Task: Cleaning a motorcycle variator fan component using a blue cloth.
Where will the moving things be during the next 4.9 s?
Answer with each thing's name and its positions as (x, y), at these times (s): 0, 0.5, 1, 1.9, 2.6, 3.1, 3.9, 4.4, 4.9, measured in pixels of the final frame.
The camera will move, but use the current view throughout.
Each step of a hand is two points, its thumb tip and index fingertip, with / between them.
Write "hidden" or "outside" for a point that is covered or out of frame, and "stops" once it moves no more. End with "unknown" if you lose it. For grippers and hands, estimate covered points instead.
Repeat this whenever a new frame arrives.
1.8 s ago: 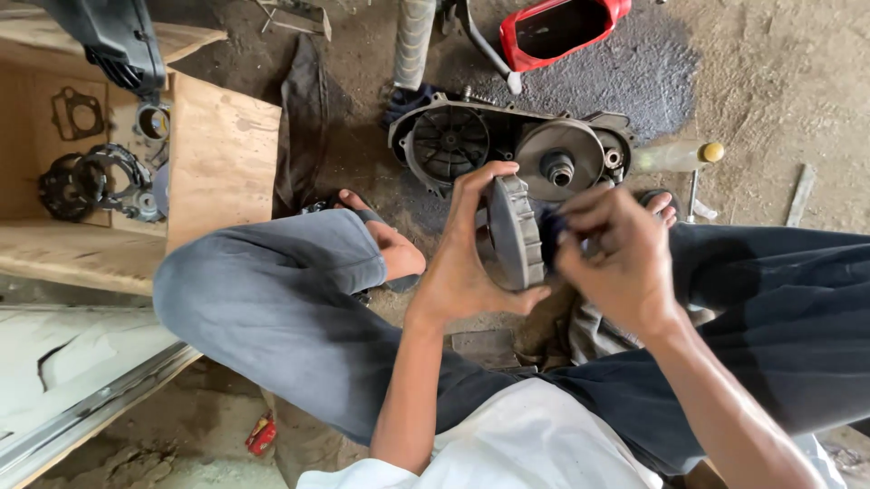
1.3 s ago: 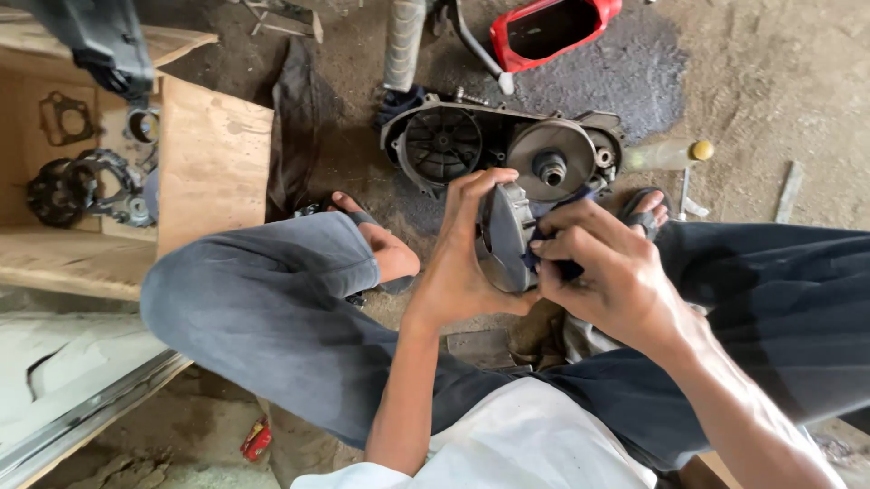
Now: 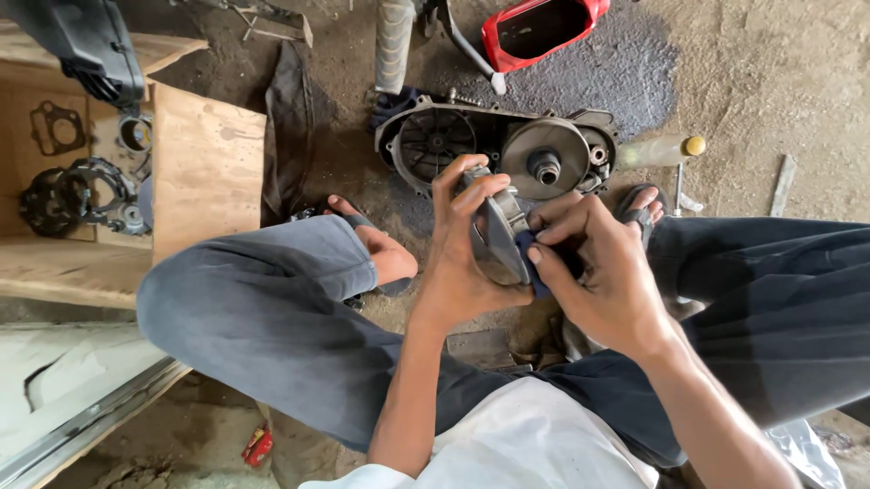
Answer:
dark blue cloth: (541, 261) (549, 283) (556, 264) (568, 258) (562, 243) (566, 256) (566, 261) (557, 272) (547, 280)
left hand: (538, 277)/(507, 181) (535, 277)/(512, 179) (534, 277)/(517, 181) (540, 283)/(508, 182) (549, 288)/(513, 177) (549, 285)/(517, 180) (543, 305)/(503, 163) (525, 289)/(502, 161) (534, 287)/(490, 162)
right hand: (528, 254)/(548, 242) (549, 264)/(568, 252) (550, 257)/(563, 242) (545, 273)/(541, 261) (552, 235)/(577, 225) (541, 269)/(556, 252) (570, 256)/(579, 230) (575, 266)/(584, 224) (531, 271)/(551, 263)

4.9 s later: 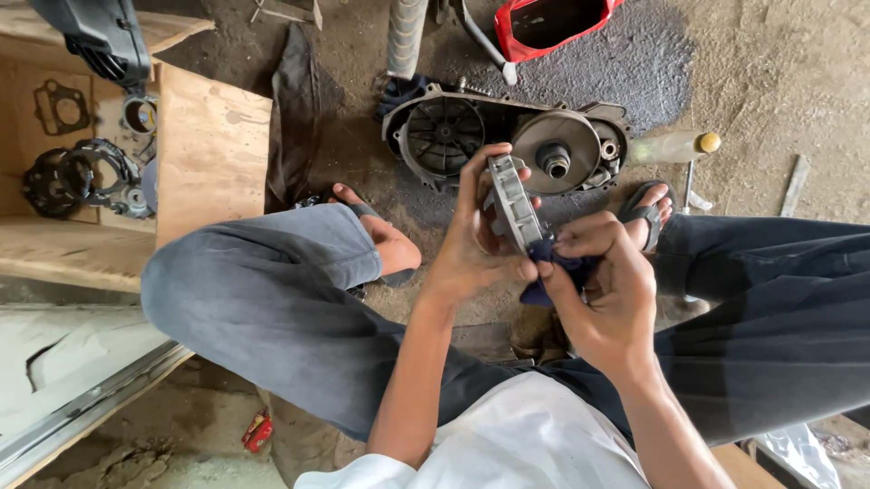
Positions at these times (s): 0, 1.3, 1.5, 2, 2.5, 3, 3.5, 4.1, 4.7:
finned metal variator fan: (511, 208) (526, 216) (519, 215) (535, 213) (529, 205) (524, 211) (515, 207) (508, 209) (506, 210)
dark blue cloth: (557, 270) (585, 262) (592, 274) (577, 284) (569, 287) (596, 250) (582, 244) (579, 265) (594, 234)
left hand: (543, 277)/(502, 150) (558, 280)/(518, 151) (548, 277)/(510, 150) (569, 292)/(516, 143) (560, 275)/(518, 142) (552, 271)/(521, 154) (550, 261)/(502, 146) (540, 263)/(499, 148) (545, 258)/(493, 149)
right hand: (541, 261)/(561, 254) (588, 224)/(601, 211) (588, 244)/(591, 232) (566, 263)/(575, 252) (558, 270)/(559, 269) (564, 258)/(561, 236) (579, 212)/(599, 207) (547, 256)/(567, 247) (609, 214)/(605, 189)

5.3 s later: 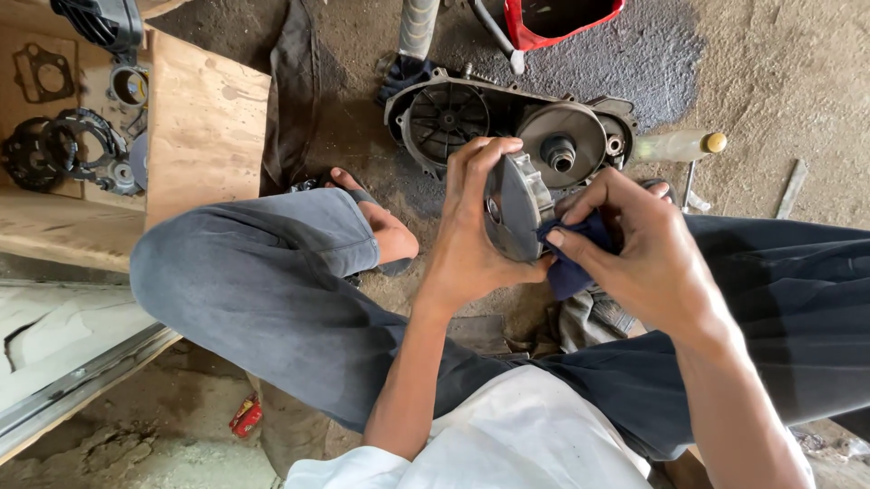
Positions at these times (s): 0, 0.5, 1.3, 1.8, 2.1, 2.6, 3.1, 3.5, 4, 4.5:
dark blue cloth: (575, 253) (605, 237) (576, 258) (577, 268) (568, 263) (609, 237) (577, 233) (594, 260) (611, 242) (600, 256)
left hand: (554, 260)/(516, 143) (546, 255)/(495, 139) (550, 255)/(514, 143) (547, 261)/(502, 139) (547, 258)/(502, 144) (549, 249)/(490, 139) (545, 253)/(496, 132) (557, 275)/(531, 149) (554, 270)/(523, 145) (550, 269)/(522, 142)
right hand: (557, 243)/(576, 226) (619, 223)/(647, 204) (559, 251)/(582, 245) (558, 253)/(579, 237) (556, 243)/(579, 244) (639, 205)/(661, 187) (545, 242)/(540, 224) (565, 264)/(580, 255) (614, 244)/(626, 220) (561, 253)/(562, 238)

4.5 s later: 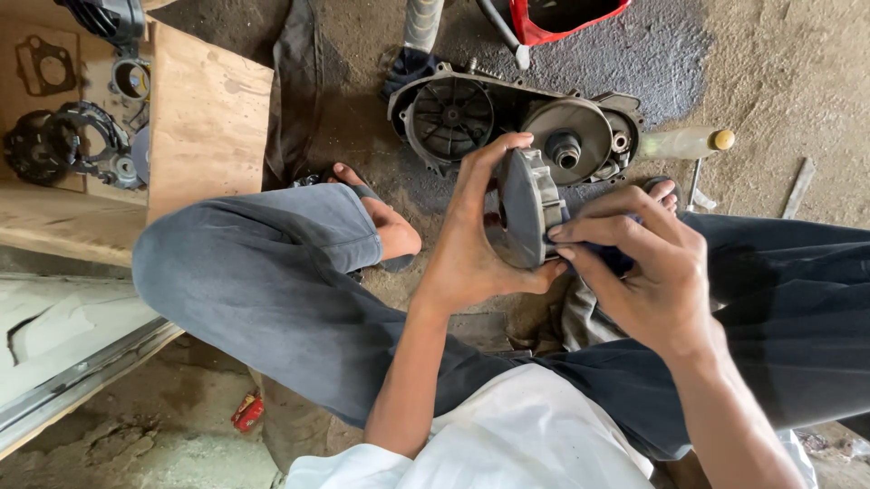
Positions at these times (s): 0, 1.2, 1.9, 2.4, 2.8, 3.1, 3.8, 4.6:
finned metal variator fan: (529, 208) (537, 204) (536, 205) (544, 220) (545, 223) (538, 215) (540, 209) (533, 205)
dark blue cloth: (605, 255) (611, 227) (604, 243) (609, 220) (613, 224) (609, 236) (619, 250) (604, 247)
left hand: (554, 268)/(527, 140) (566, 270)/(529, 141) (562, 271)/(530, 143) (568, 281)/(549, 150) (567, 285)/(552, 151) (559, 277)/(539, 139) (569, 277)/(533, 134) (569, 269)/(516, 137)
right hand: (566, 252)/(567, 237) (593, 205)/(610, 187) (566, 243)/(568, 235) (568, 207)/(577, 192) (575, 206)/(590, 201) (566, 228)/(587, 228) (636, 219)/(650, 196) (572, 238)/(601, 233)

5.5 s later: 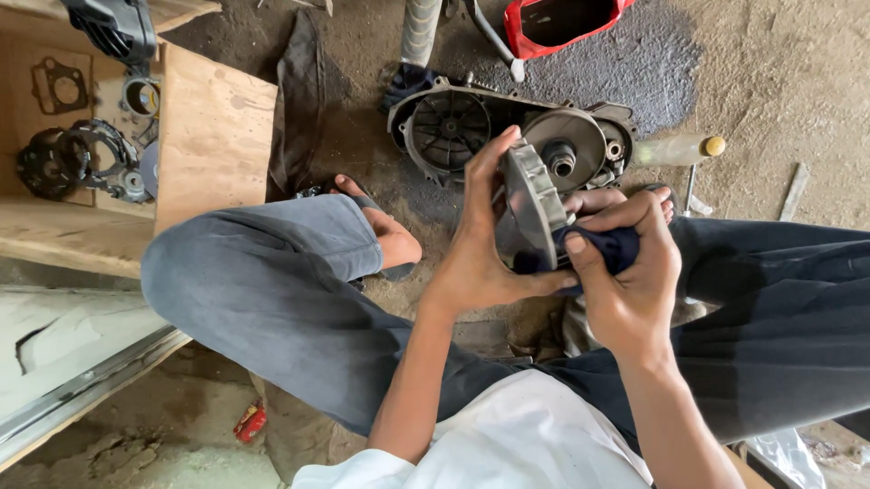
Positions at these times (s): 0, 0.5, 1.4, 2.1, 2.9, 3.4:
finned metal variator fan: (533, 205) (522, 205) (518, 208) (516, 209) (518, 206) (509, 207)
left hand: (571, 279)/(511, 135) (564, 266)/(507, 134) (555, 264)/(504, 136) (555, 263)/(506, 138) (558, 259)/(501, 139) (553, 258)/(493, 138)
right hand: (568, 246)/(595, 236) (586, 242)/(608, 228) (572, 241)/(599, 236) (570, 248)/(597, 238) (592, 244)/(623, 235) (569, 244)/(598, 229)

